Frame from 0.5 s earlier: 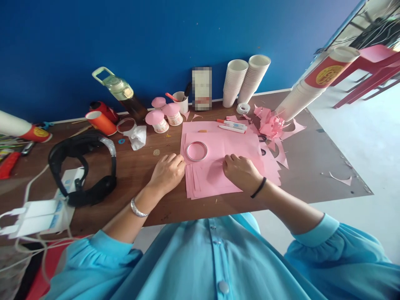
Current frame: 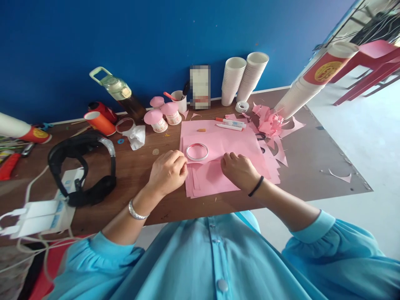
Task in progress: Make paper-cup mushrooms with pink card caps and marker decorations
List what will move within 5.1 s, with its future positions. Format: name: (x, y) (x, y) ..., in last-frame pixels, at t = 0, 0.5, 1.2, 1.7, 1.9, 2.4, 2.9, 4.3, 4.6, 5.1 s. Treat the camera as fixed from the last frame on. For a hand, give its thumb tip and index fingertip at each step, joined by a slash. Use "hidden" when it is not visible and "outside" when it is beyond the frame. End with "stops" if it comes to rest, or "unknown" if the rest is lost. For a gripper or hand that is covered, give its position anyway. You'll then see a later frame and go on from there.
thin tape ring: (197, 151) (197, 151) (206, 158) stops
pink card sheet with cut marks: (226, 165) (231, 166) (230, 164) (229, 164) (229, 164) (230, 165) (230, 165) (232, 163) (231, 163) (235, 162)
left hand: (182, 163)/(185, 165) (195, 179)/(198, 180) (192, 178)/(195, 180) (195, 179)/(196, 179) (192, 178)/(195, 178) (182, 167)/(184, 168) (208, 170)/(208, 148) (194, 142)/(195, 139) (195, 140)/(195, 139) (198, 140)/(197, 143)
right hand: (229, 163)/(226, 165) (249, 164)/(244, 167) (216, 165)/(216, 171) (212, 165)/(212, 171) (213, 164)/(210, 169) (217, 163)/(212, 164) (227, 160)/(226, 153) (256, 140)/(257, 131) (265, 138)/(262, 128) (270, 138)/(265, 129)

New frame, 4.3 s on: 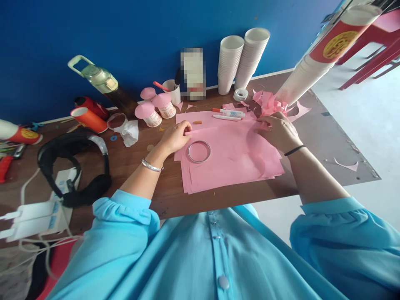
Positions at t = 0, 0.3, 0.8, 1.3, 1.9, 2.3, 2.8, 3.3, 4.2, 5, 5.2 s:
left hand: (189, 135)/(191, 132) (191, 134)/(191, 132) (194, 133)/(193, 136) (187, 132)/(190, 134) (188, 134)/(194, 134) (188, 135)/(192, 135) (184, 130)/(188, 130) (208, 154)/(208, 144) (206, 156)/(214, 148) (194, 151)/(190, 125) (190, 159)/(190, 136)
right hand: (256, 130)/(257, 121) (265, 127)/(262, 117) (270, 128)/(266, 118) (222, 150)/(215, 147) (215, 155)/(215, 159) (216, 156)/(214, 159) (215, 155)/(210, 155) (226, 153)/(219, 153) (227, 154)/(221, 154) (214, 166)/(205, 157) (215, 158)/(206, 139)

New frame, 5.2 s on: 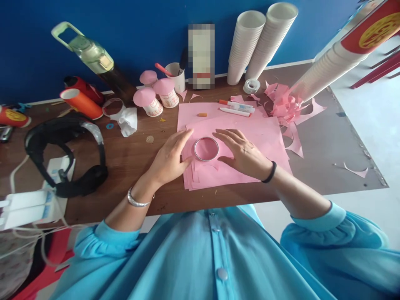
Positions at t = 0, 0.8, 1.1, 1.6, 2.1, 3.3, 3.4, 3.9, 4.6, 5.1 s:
left hand: (192, 154)/(194, 130) (182, 155)/(194, 137) (182, 155)/(193, 137) (183, 154)/(194, 136) (181, 148)/(188, 133) (174, 143)/(181, 139) (176, 145)/(181, 143) (176, 150)/(185, 144) (183, 155)/(194, 149) (181, 157)/(193, 155)
right hand: (220, 155)/(211, 134) (208, 161)/(200, 141) (209, 161)/(200, 140) (211, 161)/(201, 140) (212, 162)/(200, 138) (215, 159)/(203, 139) (215, 159)/(203, 140) (215, 159)/(204, 139) (212, 164)/(202, 137) (211, 162)/(201, 140)

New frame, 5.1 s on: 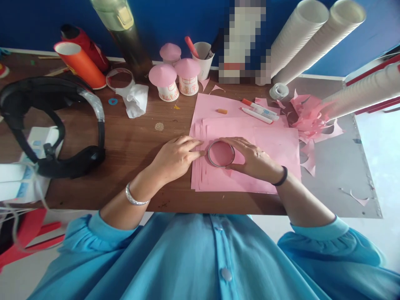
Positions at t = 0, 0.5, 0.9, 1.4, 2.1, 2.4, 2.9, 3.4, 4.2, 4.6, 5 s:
left hand: (193, 153)/(205, 153) (191, 149)/(210, 145) (191, 149)/(210, 144) (193, 148)/(211, 143) (191, 149)/(211, 143) (192, 148)/(209, 143) (192, 148)/(209, 142) (195, 148)/(203, 140) (239, 195)/(237, 158) (235, 201)/(235, 155) (237, 197)/(236, 155)
right hand: (224, 165)/(219, 139) (224, 166)/(221, 139) (222, 168)/(219, 141) (225, 165)/(221, 139) (224, 165)/(220, 140) (224, 165)/(219, 140) (224, 166)/(220, 141) (240, 157)/(234, 139) (250, 173)/(243, 165) (247, 167)/(238, 159) (249, 139)/(241, 135)

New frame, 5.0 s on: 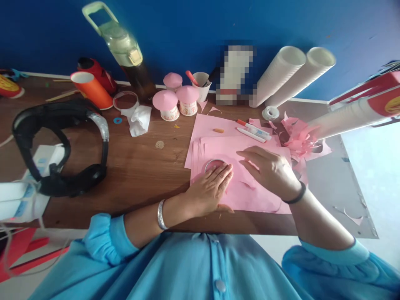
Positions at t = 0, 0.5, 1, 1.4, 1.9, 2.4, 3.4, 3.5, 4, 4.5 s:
white marker with red tip: (252, 135) (252, 135) (246, 130) (239, 143) (228, 131) (216, 145) (231, 160) stops
left hand: (234, 216)/(233, 173) (228, 208)/(234, 173) (234, 217)/(233, 174) (237, 215)/(233, 173) (236, 215)/(233, 173) (236, 214)/(233, 175) (188, 161)/(196, 159) (190, 162)/(196, 160) (186, 158)/(192, 157) (180, 154)/(187, 153)
right hand: (243, 159)/(236, 154) (260, 133)/(255, 137) (256, 134)/(250, 130) (238, 146)/(238, 143) (225, 130)/(228, 137) (216, 157)/(210, 154) (215, 187)/(221, 164) stops

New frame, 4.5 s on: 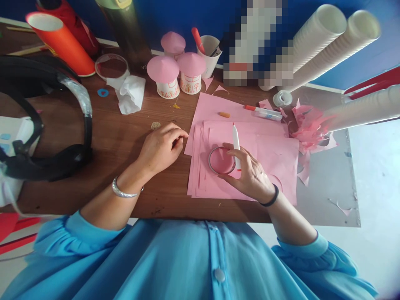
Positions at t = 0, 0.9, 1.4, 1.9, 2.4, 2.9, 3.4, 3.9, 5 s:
white marker with red tip: (237, 147) (256, 149) (266, 154) (262, 150) (275, 135) (251, 139) (235, 147) (235, 148) (239, 147)
left hand: (179, 138)/(187, 138) (195, 151)/(201, 150) (234, 215)/(242, 176) (233, 208)/(240, 167) (231, 210)/(235, 163) (216, 178)/(224, 169) (194, 167)/(205, 163) (194, 167)/(203, 164) (219, 166)/(226, 155)
right hand: (218, 173)/(224, 152) (235, 172)/(245, 160) (246, 168)/(254, 159) (247, 164)/(251, 154) (277, 130)/(267, 133) (227, 169)/(241, 145) (216, 173)/(223, 150) (217, 172)/(223, 151) (218, 178)/(229, 149)

